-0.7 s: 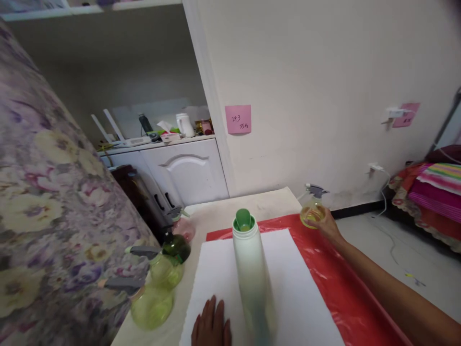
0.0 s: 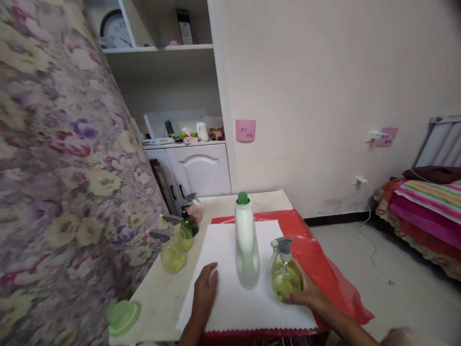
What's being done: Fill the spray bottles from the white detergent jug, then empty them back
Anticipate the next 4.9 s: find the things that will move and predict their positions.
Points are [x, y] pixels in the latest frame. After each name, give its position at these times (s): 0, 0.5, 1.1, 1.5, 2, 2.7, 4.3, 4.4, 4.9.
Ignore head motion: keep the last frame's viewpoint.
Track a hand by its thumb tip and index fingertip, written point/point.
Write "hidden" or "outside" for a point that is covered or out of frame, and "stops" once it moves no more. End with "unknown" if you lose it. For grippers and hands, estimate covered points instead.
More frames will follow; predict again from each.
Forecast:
yellow spray bottle: [286, 279] [292, 324] [296, 335] [296, 336] [295, 334] [295, 334] [300, 329] [301, 329] [291, 327]
grey trigger spray head: [283, 246] [279, 285] [285, 298] [287, 292] [284, 287] [281, 286] [303, 280] [304, 280] [294, 282]
left hand: [216, 273]/[218, 267] [274, 294]/[280, 286] [283, 305]/[284, 297] [281, 305]/[281, 287] [281, 306]/[281, 293] [285, 304]/[278, 289] [293, 298]/[288, 278] [293, 300]/[289, 278] [284, 298]/[280, 279]
right hand: [286, 300]/[282, 262] outside/[268, 303] outside/[263, 307] outside/[262, 303] outside/[266, 295] outside/[267, 287] outside/[271, 302] stops

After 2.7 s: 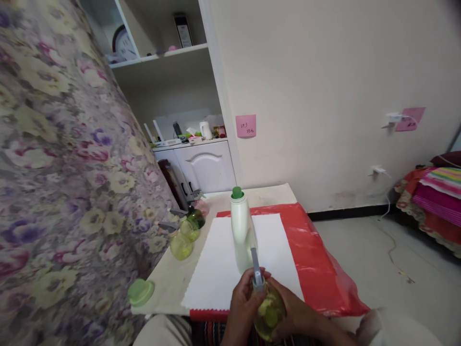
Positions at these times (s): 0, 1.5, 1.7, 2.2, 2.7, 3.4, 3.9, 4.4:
yellow spray bottle: [269, 313] [271, 309] [272, 309] [270, 308] [268, 301] stops
grey trigger spray head: [257, 272] [261, 266] [263, 266] [256, 268] [238, 263] [239, 264] [207, 260] [200, 231]
left hand: [266, 288]/[263, 275] [268, 283]/[267, 265] [269, 284]/[267, 265] [261, 283]/[260, 266] [250, 276]/[245, 260] [250, 279]/[246, 261] [222, 268]/[218, 256] [203, 242]/[204, 234]
right hand: outside/[257, 273] [274, 341]/[259, 286] [275, 343]/[260, 287] [274, 342]/[259, 284] [274, 335]/[261, 281] [274, 332]/[262, 279] stops

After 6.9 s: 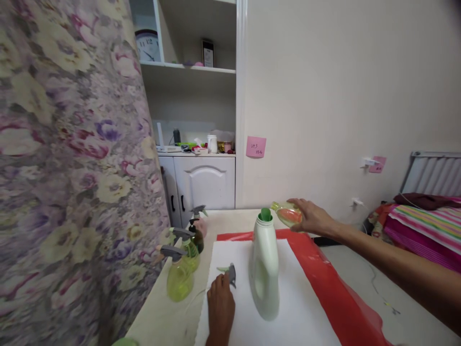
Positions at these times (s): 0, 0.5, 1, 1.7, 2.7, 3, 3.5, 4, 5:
right hand: [294, 227]/[287, 203] [294, 226]/[285, 202] [295, 224]/[283, 200] [297, 221]/[283, 199] [298, 217]/[283, 197] stops

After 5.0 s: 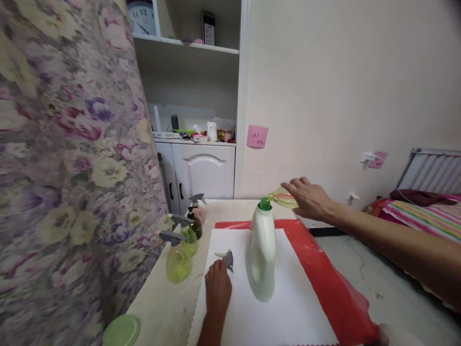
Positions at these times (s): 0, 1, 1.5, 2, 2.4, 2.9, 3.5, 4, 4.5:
yellow spray bottle: [286, 197] [286, 196] [286, 196] [285, 195] [285, 195] [284, 194] [282, 194] [279, 192] [271, 191]
right hand: [298, 205]/[283, 187] [299, 203]/[283, 186] [299, 202]/[282, 186] [298, 201]/[281, 186] [300, 199]/[280, 186] [298, 198]/[279, 185] [299, 194]/[277, 186] [290, 190]/[274, 187] [282, 198]/[264, 191]

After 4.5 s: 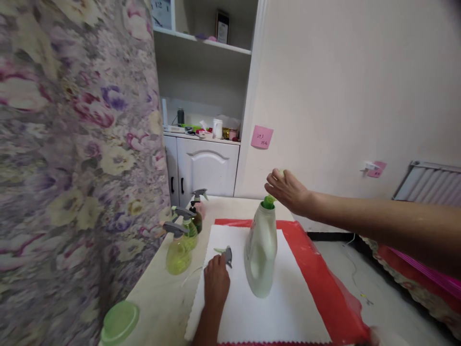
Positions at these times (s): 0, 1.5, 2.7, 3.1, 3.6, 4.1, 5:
yellow spray bottle: [276, 190] [313, 243] [304, 304] [303, 307] [302, 305] [305, 304] [301, 308]
grey trigger spray head: [227, 255] [227, 255] [246, 235] [278, 249] [279, 255] [286, 269] [279, 278]
left hand: [220, 269]/[225, 257] [218, 267]/[225, 255] [264, 254]/[245, 242] [295, 263]/[277, 250] [297, 268]/[278, 253] [304, 283]/[289, 270] [295, 290]/[283, 280]
right hand: [286, 197]/[270, 190] [313, 249]/[308, 227] [310, 329]/[296, 278] [310, 332]/[297, 282] [310, 331]/[297, 280] [311, 331]/[297, 279] [305, 335]/[298, 285]

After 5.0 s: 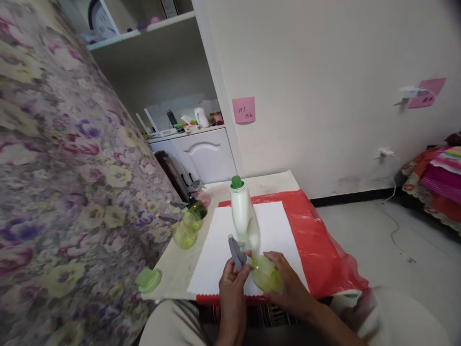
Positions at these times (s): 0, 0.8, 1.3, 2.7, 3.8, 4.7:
yellow spray bottle: [267, 274] [265, 275] [266, 277] [267, 289] [261, 292] [255, 300]
grey trigger spray head: [237, 253] [233, 250] [237, 253] [234, 259] [232, 263] [224, 269]
left hand: [248, 262]/[245, 253] [242, 258]/[242, 250] [247, 262]/[245, 253] [244, 267]/[245, 259] [242, 275]/[244, 261] [235, 279]/[240, 270]
right hand: [269, 294]/[264, 256] [268, 294]/[264, 257] [270, 296]/[264, 257] [274, 261]/[257, 276] [271, 278]/[254, 275] [264, 289]/[250, 281]

